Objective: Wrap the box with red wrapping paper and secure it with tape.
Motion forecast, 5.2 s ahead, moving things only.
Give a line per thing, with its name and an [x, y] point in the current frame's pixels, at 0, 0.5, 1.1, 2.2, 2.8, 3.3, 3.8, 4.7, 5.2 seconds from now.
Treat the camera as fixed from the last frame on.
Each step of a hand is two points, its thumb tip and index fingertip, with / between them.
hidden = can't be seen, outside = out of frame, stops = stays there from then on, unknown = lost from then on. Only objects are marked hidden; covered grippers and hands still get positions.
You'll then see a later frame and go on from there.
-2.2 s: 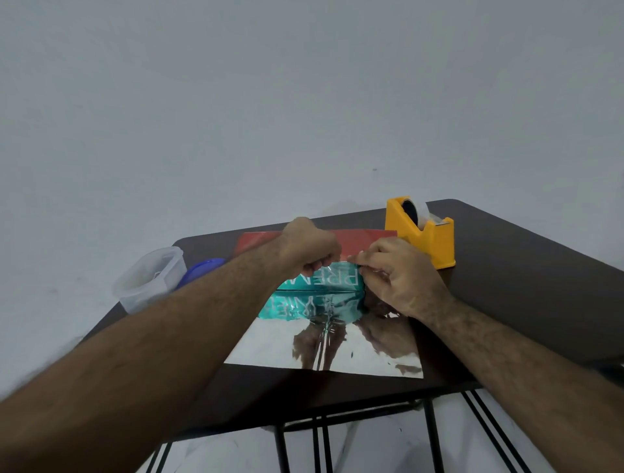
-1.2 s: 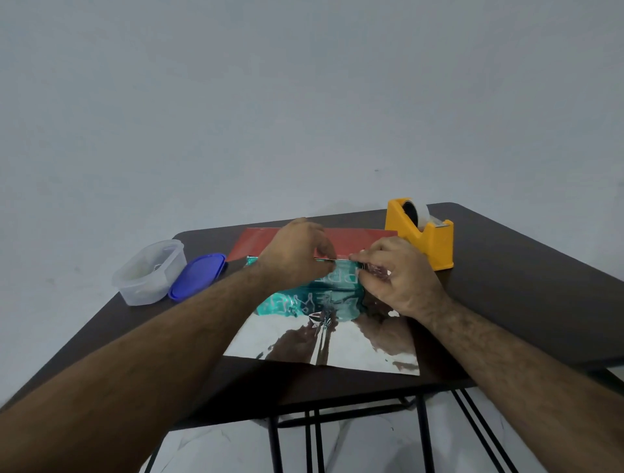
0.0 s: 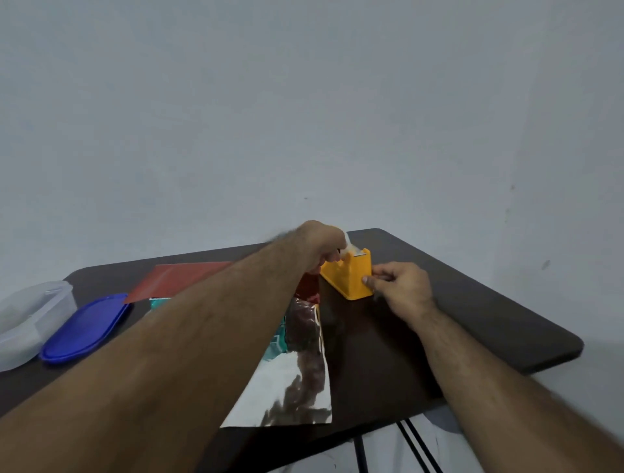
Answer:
teal Premier box: [159, 303] [159, 303] [159, 303] [159, 303] [159, 303] [159, 303] [159, 303] [199, 314] [193, 316]
red foil wrapping paper: [293, 356] [293, 356] [293, 356] [293, 356] [293, 356] [293, 356] [293, 356] [263, 347] [256, 352]
piece of clear tape: hidden hidden hidden [360, 241] [239, 218] [209, 248] [175, 262] [174, 278] [175, 285]
left hand: [337, 248]/[335, 259] [351, 258]/[345, 253] [360, 258]/[360, 252] [330, 242]/[333, 248] [242, 230]/[245, 233] [203, 243]/[197, 253] [154, 247]/[165, 271] [156, 286]/[165, 290] [156, 291]/[158, 292]
right hand: [364, 278]/[367, 271] [360, 274]/[367, 270] [358, 273]/[369, 270] [369, 239]/[361, 238] [253, 235]/[257, 238] [207, 248]/[214, 253] [188, 268]/[191, 268] [200, 303]/[210, 286] [211, 307]/[206, 299]

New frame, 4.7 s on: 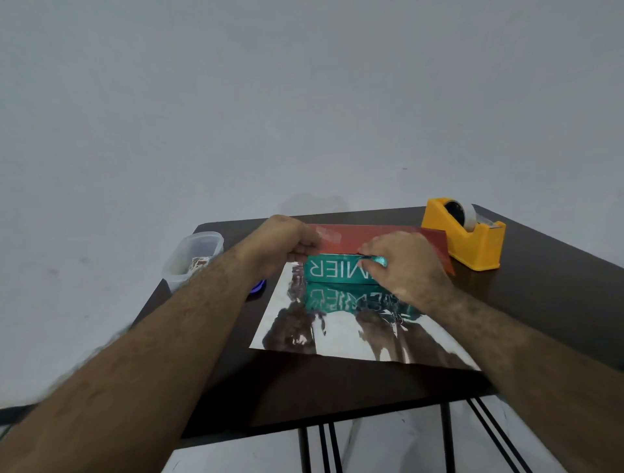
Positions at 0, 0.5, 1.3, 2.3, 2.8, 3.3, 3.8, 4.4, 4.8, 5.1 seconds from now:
teal Premier box: [346, 269] [338, 270] [331, 271] [331, 269] [334, 270] [342, 267] [345, 274] [335, 263] [347, 272] [358, 278]
red foil wrapping paper: [356, 307] [349, 311] [348, 310] [346, 308] [348, 308] [353, 297] [357, 291] [345, 266] [350, 272] [350, 276]
piece of clear tape: [329, 235] [331, 241] [322, 252] hidden hidden hidden hidden hidden hidden hidden
left hand: [314, 241]/[319, 245] [315, 245]/[316, 246] [311, 247]/[315, 248] [290, 238]/[288, 239] [306, 253]/[310, 250] [326, 257]/[315, 236] [315, 225]/[302, 229] [329, 253]/[325, 256] [335, 272]/[324, 258] [302, 204]/[310, 220]
right hand: [357, 258]/[359, 245] [362, 263]/[356, 256] [343, 264]/[323, 244] [345, 264]/[328, 242] [343, 263]/[328, 243] [365, 264]/[357, 254] [368, 236]/[376, 243] [336, 251]/[372, 251] [366, 293]/[371, 244] [362, 221]/[374, 235]

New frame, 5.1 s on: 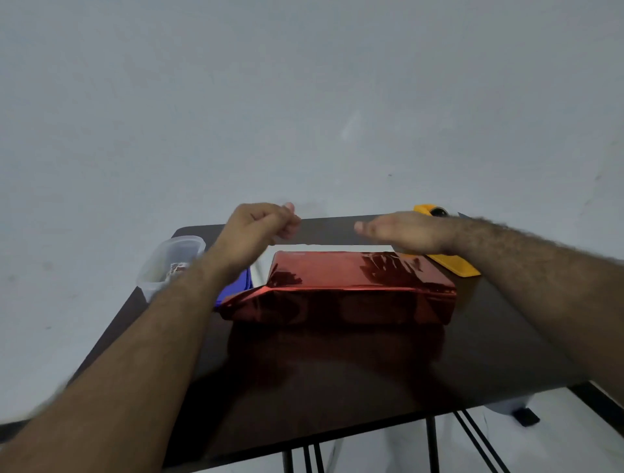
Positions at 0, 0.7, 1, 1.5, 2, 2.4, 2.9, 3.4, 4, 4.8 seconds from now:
teal Premier box: [339, 283] [339, 283] [339, 283] [339, 283] [339, 283] [339, 283] [339, 283] [339, 283] [359, 290] [350, 269]
red foil wrapping paper: [339, 283] [342, 290] [346, 284] [345, 271] [340, 272] [353, 268] [358, 266] [362, 289] [362, 292] [353, 265]
left hand: [291, 207]/[298, 224] [283, 256]/[278, 249] [285, 244]/[285, 238] [273, 235]/[273, 220] [248, 234]/[256, 229] [267, 217]/[257, 230] [264, 225]/[258, 227] [331, 272]/[333, 230] [331, 304]/[326, 268] [345, 289]/[339, 260]
right hand: [353, 226]/[363, 240] [383, 258]/[385, 250] [388, 254]/[389, 245] [409, 230]/[402, 212] [427, 240]/[423, 229] [446, 217]/[440, 214] [444, 223]/[441, 217] [453, 258]/[446, 253] [399, 327]/[385, 266] [373, 287]/[364, 256]

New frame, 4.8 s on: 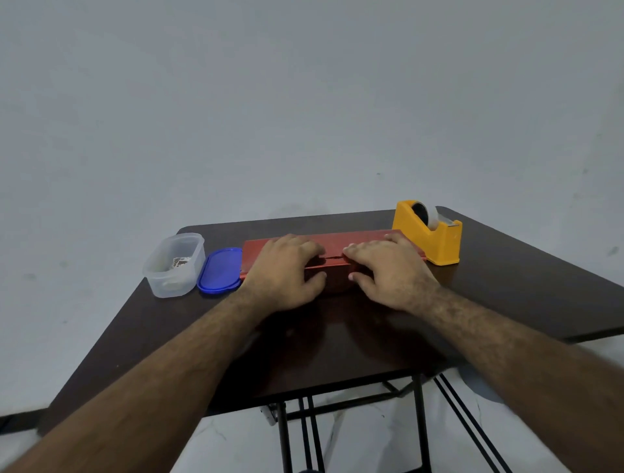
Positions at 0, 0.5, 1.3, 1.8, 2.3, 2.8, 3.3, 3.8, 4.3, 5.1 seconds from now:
left hand: [324, 275]/[320, 250] [342, 267]/[330, 242] [339, 268]/[324, 251] [336, 273]/[321, 257] [342, 273]/[329, 258] [344, 271]/[331, 257] [344, 272]/[330, 257] [341, 273]/[328, 257] [341, 270]/[328, 254] [343, 268]/[331, 249]
right hand: [350, 274]/[344, 246] [350, 273]/[346, 247] [351, 272]/[349, 248] [369, 242]/[376, 228] [454, 212]/[457, 221] [450, 223]/[451, 224] [450, 222]/[447, 221] [457, 230]/[457, 228] [453, 236]/[456, 234] [442, 230]/[446, 232]

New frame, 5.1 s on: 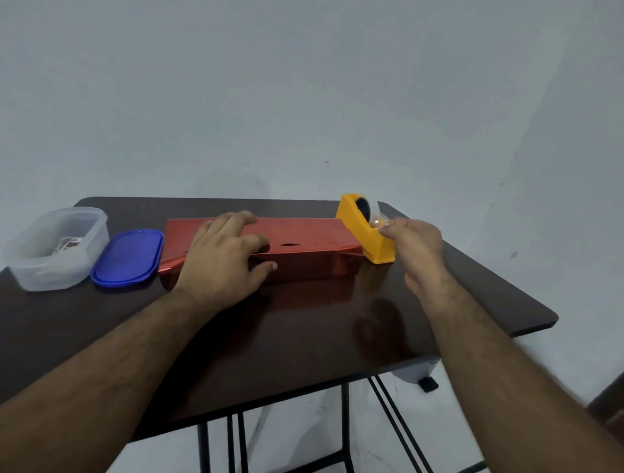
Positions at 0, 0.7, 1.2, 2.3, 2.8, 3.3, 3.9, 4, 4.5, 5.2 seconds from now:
teal Premier box: [268, 248] [259, 247] [260, 245] [254, 249] [257, 247] [256, 249] [259, 251] [259, 250] stops
piece of clear tape: [379, 225] [296, 226] [297, 228] [276, 244] [280, 245] [283, 245] [286, 246] [286, 245] stops
left hand: [274, 264]/[263, 241] [271, 256]/[263, 219] [271, 258]/[270, 240] [266, 261]/[260, 229] [268, 261]/[268, 231] [268, 260]/[275, 240] [268, 261]/[275, 240] [268, 261]/[275, 240] [268, 261]/[272, 243] [279, 266]/[276, 238]
right hand: [380, 229]/[384, 232] [289, 223]/[324, 205] [293, 226]/[326, 210] [279, 245]/[288, 241] unknown

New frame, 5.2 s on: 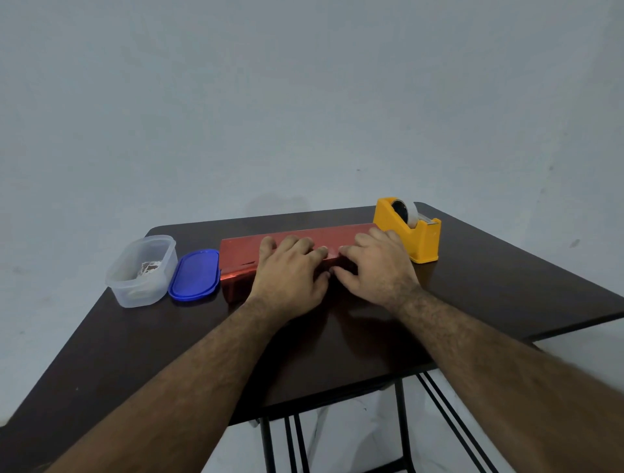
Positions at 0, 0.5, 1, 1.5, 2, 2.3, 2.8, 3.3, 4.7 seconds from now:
teal Premier box: [310, 256] [324, 250] [349, 240] stops
red foil wrapping paper: [312, 249] [324, 245] [350, 237] stops
yellow tape dispenser: [409, 230] [409, 230] [409, 230] [409, 230] [408, 221] [410, 226] [412, 226] [413, 226] [426, 230]
piece of clear tape: hidden hidden hidden hidden hidden hidden [433, 223] [444, 245] [415, 201]
left hand: [328, 271]/[322, 246] [325, 267]/[331, 251] [392, 237]/[384, 219] [426, 260]/[415, 241] [435, 241]/[415, 229] [420, 235]/[413, 220] [421, 235]/[414, 220] [420, 236]/[412, 220] [399, 204]/[397, 207]
right hand: [335, 269]/[347, 251] [442, 198]/[446, 211] [426, 221]/[439, 226] [424, 219]/[427, 221] [425, 214]/[419, 218] [430, 216]/[428, 214] [436, 232]/[435, 229] [444, 249]/[443, 244] [429, 191]/[429, 196]

